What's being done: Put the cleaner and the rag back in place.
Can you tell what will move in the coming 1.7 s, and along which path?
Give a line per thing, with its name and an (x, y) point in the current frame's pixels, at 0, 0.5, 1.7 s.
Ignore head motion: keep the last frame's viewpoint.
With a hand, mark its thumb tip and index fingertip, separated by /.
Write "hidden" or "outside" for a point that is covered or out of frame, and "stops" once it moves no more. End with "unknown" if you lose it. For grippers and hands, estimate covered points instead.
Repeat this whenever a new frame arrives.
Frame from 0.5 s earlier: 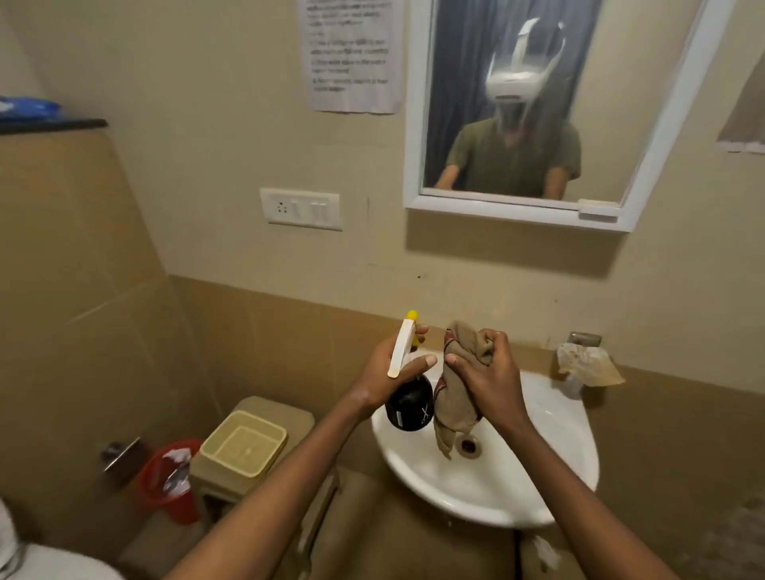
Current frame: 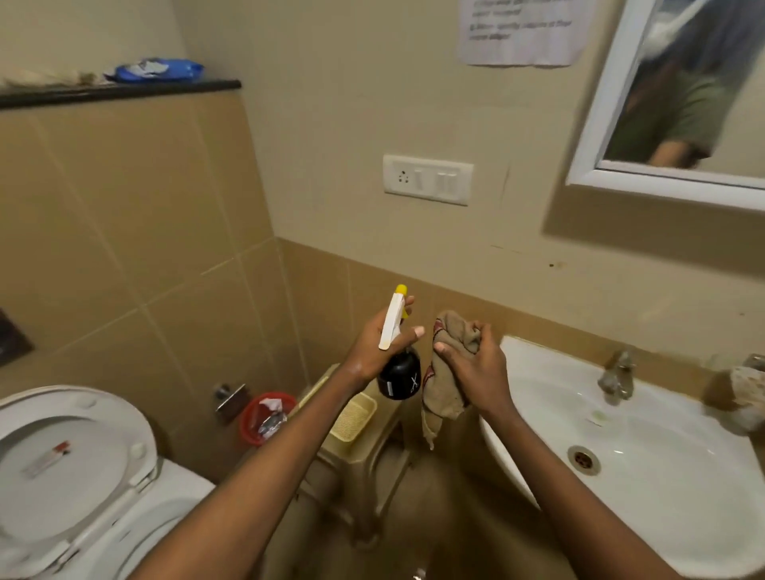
black spray bottle with white and yellow nozzle: (398, 356) (341, 339) (329, 397)
brown rag: (446, 373) (368, 347) (341, 415)
left hand: (425, 329)/(417, 297) (358, 323)/(354, 327) (337, 393)/(339, 385)
right hand: (436, 343)/(458, 332) (364, 326)/(375, 322) (350, 395)/(353, 400)

